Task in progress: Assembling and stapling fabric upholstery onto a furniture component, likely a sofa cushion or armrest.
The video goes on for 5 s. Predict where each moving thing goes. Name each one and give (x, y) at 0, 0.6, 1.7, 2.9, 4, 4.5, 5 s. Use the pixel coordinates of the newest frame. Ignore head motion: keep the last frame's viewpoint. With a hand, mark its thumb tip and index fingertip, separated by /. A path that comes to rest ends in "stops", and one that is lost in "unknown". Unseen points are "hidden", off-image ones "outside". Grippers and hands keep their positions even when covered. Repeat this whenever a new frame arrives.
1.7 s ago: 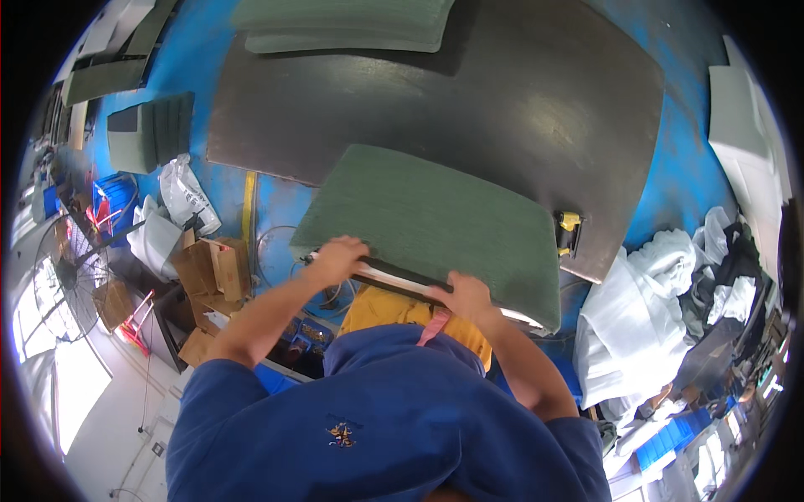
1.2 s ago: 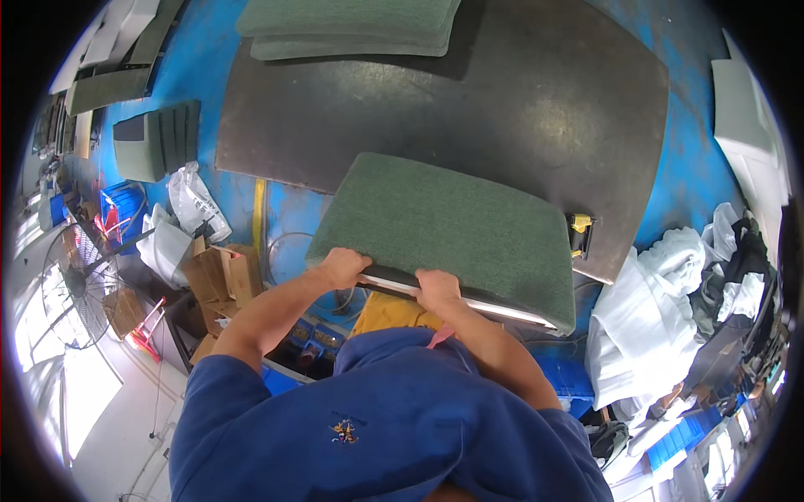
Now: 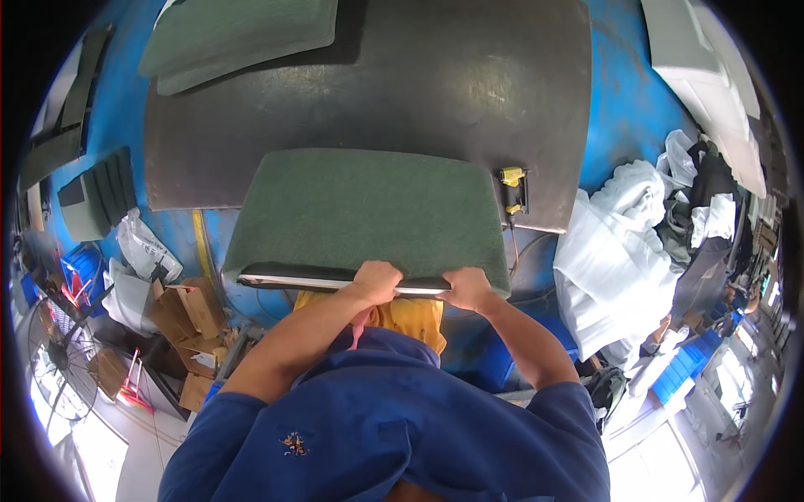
green upholstered panel with black edge: (373, 226) (373, 227) (393, 221) (417, 216) (434, 212) (415, 215) (407, 213)
yellow pneumatic staple gun: (514, 188) (514, 188) (514, 188) (514, 188) (511, 195) (556, 314) (538, 296)
left hand: (395, 297)/(390, 285) (287, 258)/(302, 234) (441, 257)/(432, 235) (498, 238)/(502, 230) (477, 276)/(491, 262) (499, 254)/(509, 239) (487, 254)/(512, 233)
right hand: (439, 297)/(451, 287) (435, 285)/(449, 272) (510, 247)/(506, 244) (495, 251)/(513, 239) (483, 202)/(497, 201) (509, 310)/(511, 304) (492, 291)/(496, 288)

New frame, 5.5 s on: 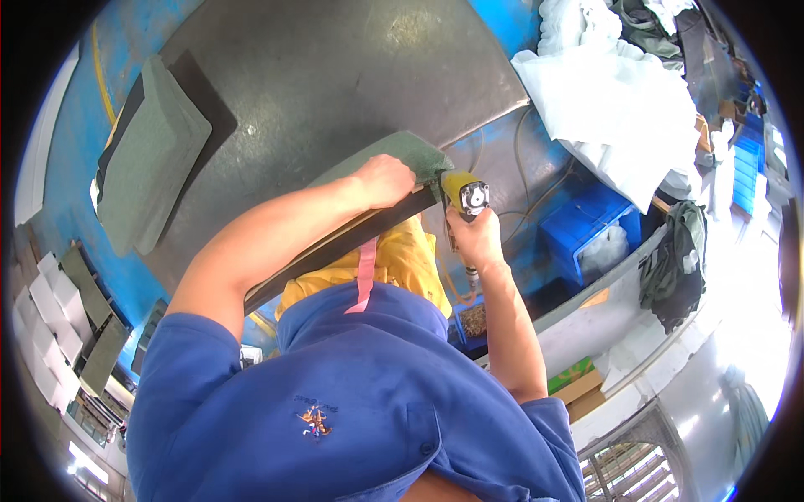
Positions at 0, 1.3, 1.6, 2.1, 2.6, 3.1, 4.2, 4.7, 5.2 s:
green upholstered panel with black edge: (352, 207) (350, 205) (346, 207) (338, 204) (378, 176) (386, 172) (380, 167) (377, 172) (377, 187)
yellow pneumatic staple gun: (464, 197) (448, 212) (427, 223) (443, 216) (495, 158) (493, 157) (457, 162) (426, 185) (456, 180)
left hand: (400, 192)/(398, 185) (419, 186)/(428, 144) (404, 197)/(416, 151) (341, 212)/(345, 179) (388, 117)/(391, 128) (415, 125)/(426, 114) (417, 152)/(414, 126) (391, 176)/(390, 125) (345, 155)/(354, 158)
right hand: (450, 211)/(455, 210) (434, 226)/(448, 198) (418, 239)/(428, 207) (429, 231)/(437, 210) (477, 163)/(478, 159) (474, 165)/(474, 162) (447, 183)/(452, 172) (422, 208)/(427, 175) (446, 200)/(449, 192)

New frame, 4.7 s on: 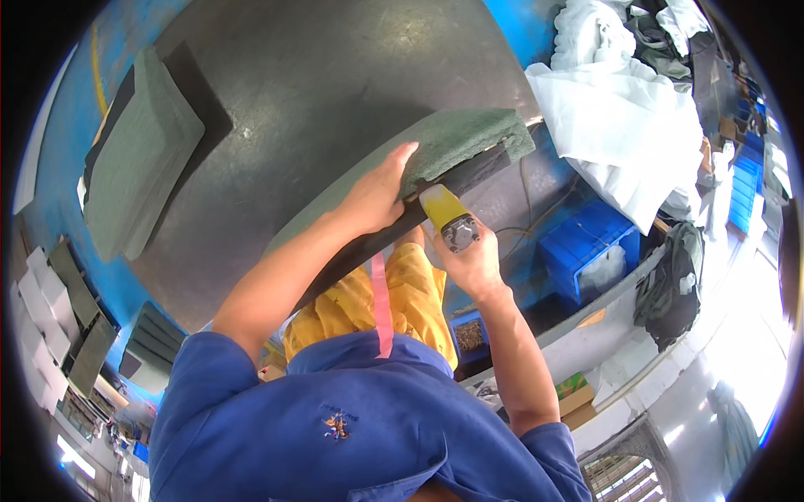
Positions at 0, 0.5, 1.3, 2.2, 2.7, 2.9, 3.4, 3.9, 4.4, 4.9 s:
green upholstered panel with black edge: (389, 195) (383, 205) (384, 201) (382, 208) (378, 205) (371, 203) (360, 209) (347, 235) stops
yellow pneumatic staple gun: (448, 218) (482, 214) (476, 212) (423, 238) (422, 271) (438, 306) (436, 313) (226, 195) (212, 354) (244, 368)
left hand: (404, 200)/(407, 143) (350, 169)/(358, 171) (390, 209)/(415, 185) (388, 212)/(388, 161) (338, 249)/(335, 198) (302, 263)/(297, 226) (308, 287)/(296, 258) (222, 267)/(255, 215) (256, 395)/(244, 361) (435, 387)/(438, 386)
right hand: (439, 239)/(445, 202) (464, 231)/(466, 221) (456, 224)/(458, 220) (409, 255)/(417, 234) (406, 279)/(423, 259) (423, 316)/(442, 292) (420, 329)/(448, 306) (222, 112)/(220, 160) (146, 320)/(184, 341) (211, 400)/(225, 378)

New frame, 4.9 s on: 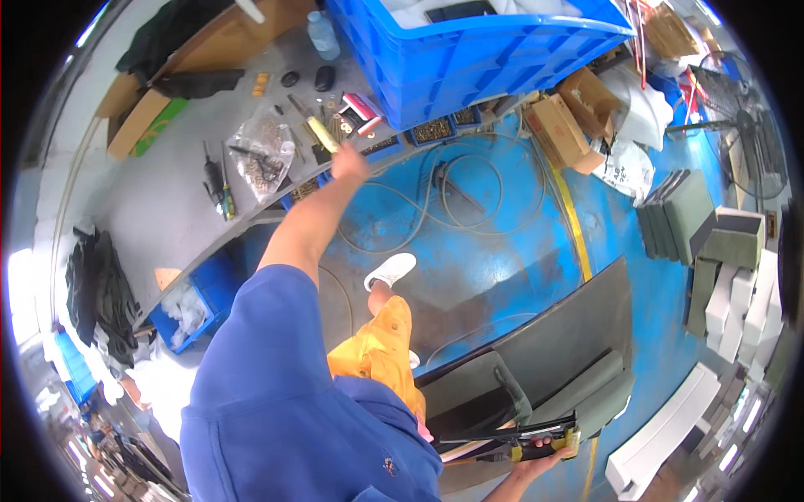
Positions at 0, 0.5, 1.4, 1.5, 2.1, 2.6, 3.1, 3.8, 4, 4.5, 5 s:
yellow pneumatic staple gun: (540, 441) (533, 447) (508, 488) (509, 494) (466, 477) (454, 463) (457, 458) (452, 478) (451, 484) (446, 467) (442, 454)
strip of staples: hidden (337, 132) (486, 471) hidden hidden hidden hidden hidden hidden hidden hidden
small round orange snack: hidden hidden hidden hidden hidden hidden hidden (249, 75) (257, 86) (276, 123) outside
left hand: (355, 155)/(349, 151) (345, 149)/(337, 142) (484, 471)/(483, 463) (486, 472)/(479, 466) (449, 389)/(443, 381) (322, 278)/(319, 273) (243, 209)/(240, 213) (251, 84)/(243, 80) (261, 95)/(252, 95) (274, 119)/(276, 124) outside
right hand: (574, 448)/(564, 431) (569, 454)/(558, 433) outside/(520, 489) outside/(514, 492) (458, 475)/(476, 482) (442, 451)/(456, 474) (443, 444)/(463, 469) (430, 450)/(459, 464) (441, 470)/(461, 494) (430, 454)/(449, 479) (429, 436)/(447, 464)

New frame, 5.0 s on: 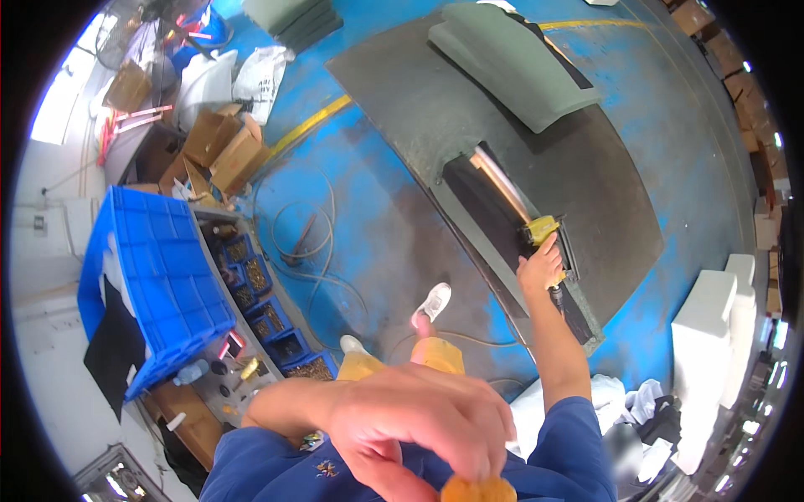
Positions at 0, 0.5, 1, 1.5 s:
green upholstered panel with black edge: (509, 245) (509, 245) (503, 265) (514, 268)
yellow pneumatic staple gun: (545, 242) (539, 252) (540, 256) (538, 335)
left hand: outside/(468, 479) (719, 370)/(702, 370) (454, 183)/(471, 174) (489, 197)/(483, 191)
right hand: (522, 260)/(558, 235) (515, 266)/(552, 244) (527, 275)/(557, 249) (537, 323)/(527, 325)

